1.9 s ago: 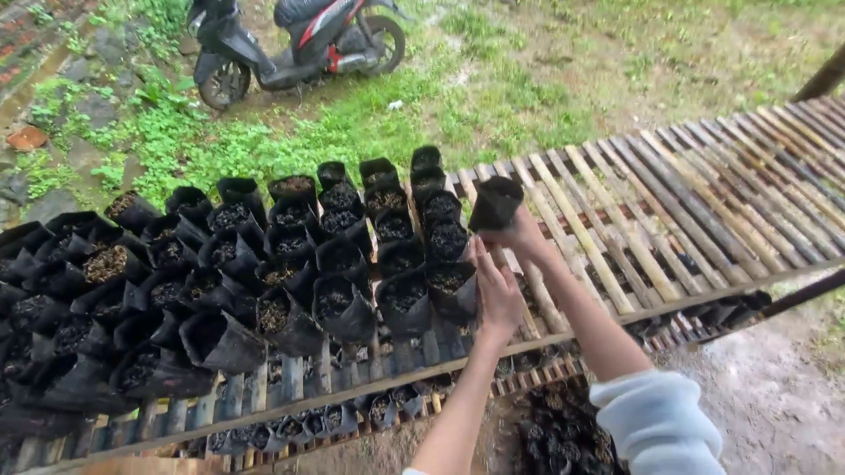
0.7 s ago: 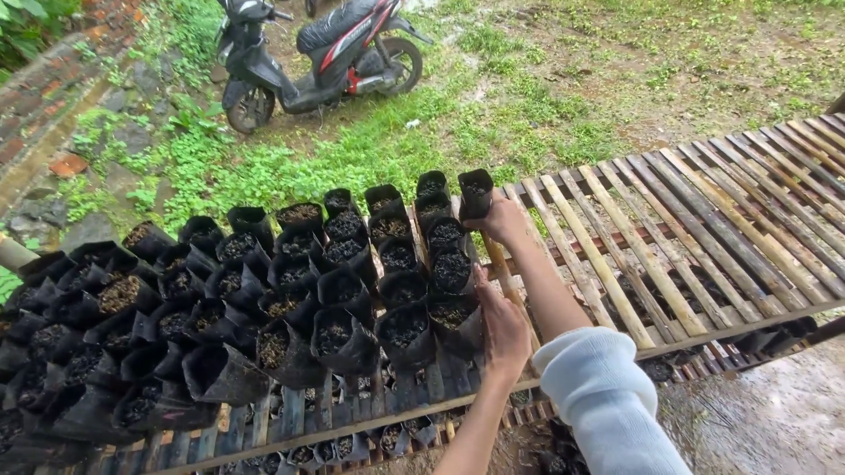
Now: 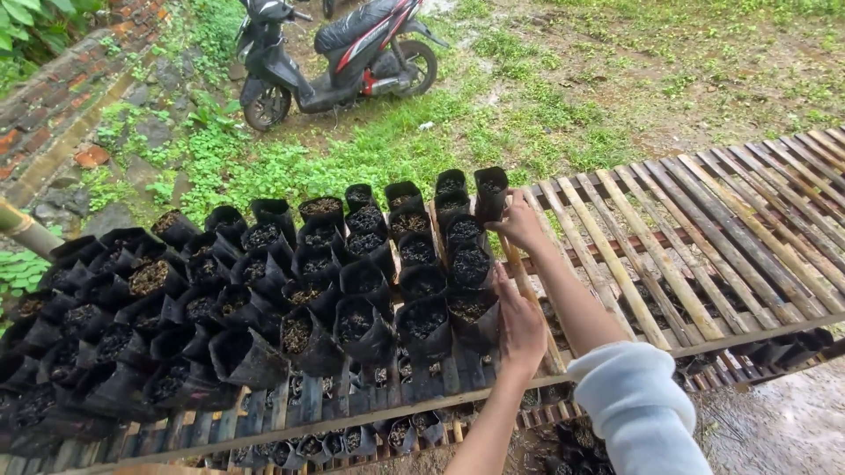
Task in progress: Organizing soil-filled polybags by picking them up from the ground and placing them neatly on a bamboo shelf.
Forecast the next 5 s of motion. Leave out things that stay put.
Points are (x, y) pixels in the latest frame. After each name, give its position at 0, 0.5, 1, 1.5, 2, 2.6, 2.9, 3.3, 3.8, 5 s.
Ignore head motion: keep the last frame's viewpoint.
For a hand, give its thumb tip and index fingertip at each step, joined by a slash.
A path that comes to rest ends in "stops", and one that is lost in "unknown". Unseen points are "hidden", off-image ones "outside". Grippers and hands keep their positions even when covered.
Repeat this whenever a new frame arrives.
left hand: (519, 295)/(499, 258) (517, 292)/(500, 255) (522, 293)/(521, 268) outside outside outside outside outside outside (559, 462)/(564, 457)
right hand: (481, 227)/(503, 196) (517, 228)/(530, 215) (551, 300)/(562, 280) (630, 350)/(653, 343) (666, 382)/(680, 374) (761, 402)/(781, 408) (770, 419)/(801, 428) outside outside outside

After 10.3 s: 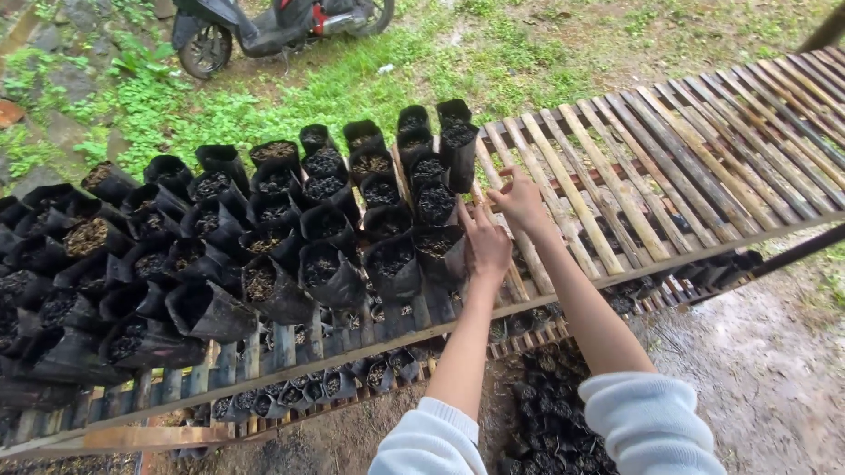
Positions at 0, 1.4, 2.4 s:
left hand: (494, 227)/(484, 205) (525, 269)/(522, 244) (520, 274)/(518, 247)
right hand: (480, 198)/(495, 180) (527, 238)/(530, 228) (523, 240)/(525, 220)

